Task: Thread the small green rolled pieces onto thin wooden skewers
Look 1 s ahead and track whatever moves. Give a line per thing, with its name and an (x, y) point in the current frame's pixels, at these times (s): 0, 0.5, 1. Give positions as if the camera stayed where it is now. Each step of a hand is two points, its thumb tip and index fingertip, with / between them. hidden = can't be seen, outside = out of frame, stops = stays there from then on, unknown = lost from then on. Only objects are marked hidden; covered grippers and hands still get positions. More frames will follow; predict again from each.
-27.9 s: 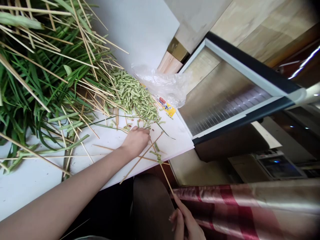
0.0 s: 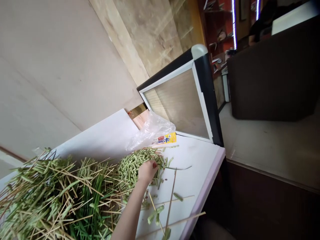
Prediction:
small green rolled piece: hidden (150, 190) (159, 200)
left hand: (157, 168)/(156, 168) (148, 188)/(147, 183) (155, 204)/(154, 199)

